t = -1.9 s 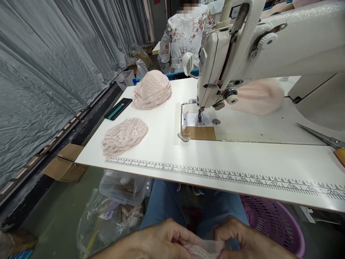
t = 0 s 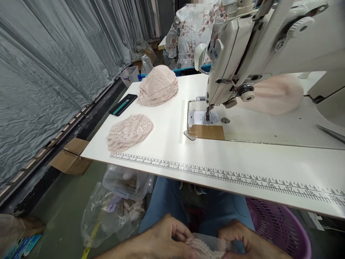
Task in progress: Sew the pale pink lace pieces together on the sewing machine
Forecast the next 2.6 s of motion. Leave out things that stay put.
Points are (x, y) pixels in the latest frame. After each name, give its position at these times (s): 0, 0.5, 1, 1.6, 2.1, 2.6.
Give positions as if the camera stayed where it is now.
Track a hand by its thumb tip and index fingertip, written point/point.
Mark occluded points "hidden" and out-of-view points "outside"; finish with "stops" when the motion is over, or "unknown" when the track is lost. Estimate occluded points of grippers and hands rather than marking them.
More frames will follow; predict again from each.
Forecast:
left hand: outside/(197, 254) (203, 253)/(201, 251) (204, 255)/(207, 257) outside/(204, 258) outside/(204, 250) (199, 258)/(206, 252)

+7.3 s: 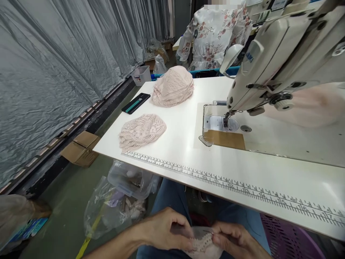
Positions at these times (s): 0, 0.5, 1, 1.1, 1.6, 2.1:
pale pink lace cup piece with mesh lining: (204, 245) (199, 245) (204, 254) stops
left hand: (195, 252)/(194, 244) (197, 250)/(196, 241) outside/(198, 256) outside/(197, 258) (197, 258)/(194, 255) outside/(193, 255)

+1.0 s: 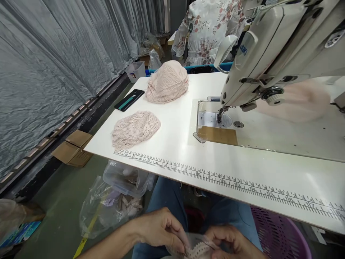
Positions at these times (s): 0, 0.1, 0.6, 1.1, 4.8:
right hand: (208, 258)/outside outside (201, 257)/(202, 255) (205, 256)/outside unknown

